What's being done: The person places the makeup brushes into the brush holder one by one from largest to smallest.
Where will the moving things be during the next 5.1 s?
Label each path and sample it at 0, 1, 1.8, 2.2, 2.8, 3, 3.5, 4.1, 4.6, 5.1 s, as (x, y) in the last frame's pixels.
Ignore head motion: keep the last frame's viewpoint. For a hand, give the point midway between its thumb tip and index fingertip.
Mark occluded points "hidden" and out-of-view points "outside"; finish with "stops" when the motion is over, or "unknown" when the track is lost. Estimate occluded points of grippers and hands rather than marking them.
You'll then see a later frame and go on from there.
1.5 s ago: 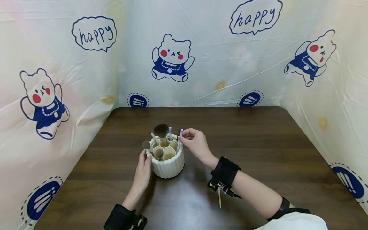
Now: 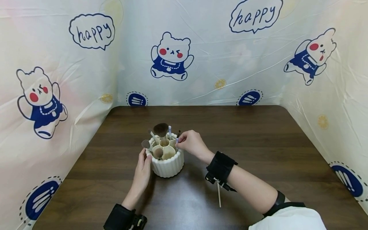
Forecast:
thin cream-handled makeup brush: (219, 190) (219, 190) (219, 190) (219, 190) (219, 190) (219, 187) (223, 186) (225, 182) (222, 168) (209, 145)
right hand: (171, 146) (172, 146) (175, 147) (188, 148) (210, 165) (213, 169) (212, 169) (214, 163) (211, 148) (205, 126)

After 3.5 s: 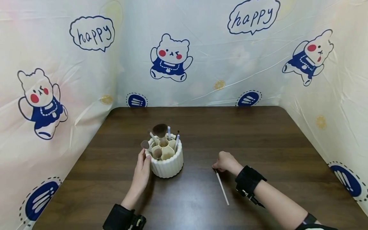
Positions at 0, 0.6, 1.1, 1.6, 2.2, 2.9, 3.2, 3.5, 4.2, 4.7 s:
thin cream-handled makeup brush: (221, 185) (223, 181) (220, 167) (207, 145) (188, 132) (171, 140) (168, 147) (167, 149) stops
right hand: (211, 169) (213, 164) (210, 148) (204, 126) (191, 116) (168, 130) (164, 139) (162, 145) stops

